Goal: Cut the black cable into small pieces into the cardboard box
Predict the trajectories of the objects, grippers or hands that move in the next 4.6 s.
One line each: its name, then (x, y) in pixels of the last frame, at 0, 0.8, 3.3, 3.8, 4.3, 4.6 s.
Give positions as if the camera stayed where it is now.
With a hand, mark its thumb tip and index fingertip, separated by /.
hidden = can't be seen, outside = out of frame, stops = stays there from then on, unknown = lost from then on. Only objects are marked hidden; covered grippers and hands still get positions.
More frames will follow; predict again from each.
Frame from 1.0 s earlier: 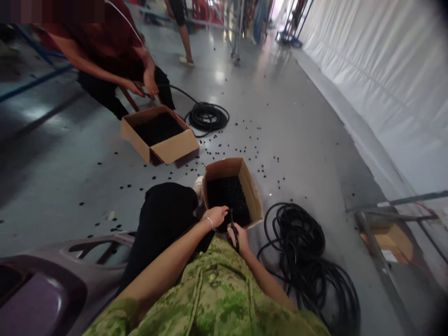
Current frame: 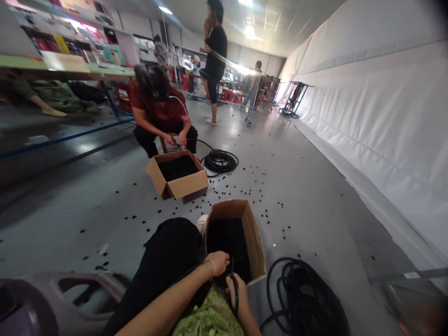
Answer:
black cable: (230, 258) (228, 258) (228, 248) (229, 252) (229, 254) (227, 255)
left hand: (227, 260)/(228, 263) (225, 261)/(225, 263) (225, 250)/(227, 249) (227, 253)/(228, 252) (227, 256)/(228, 256) (226, 256)/(226, 257)

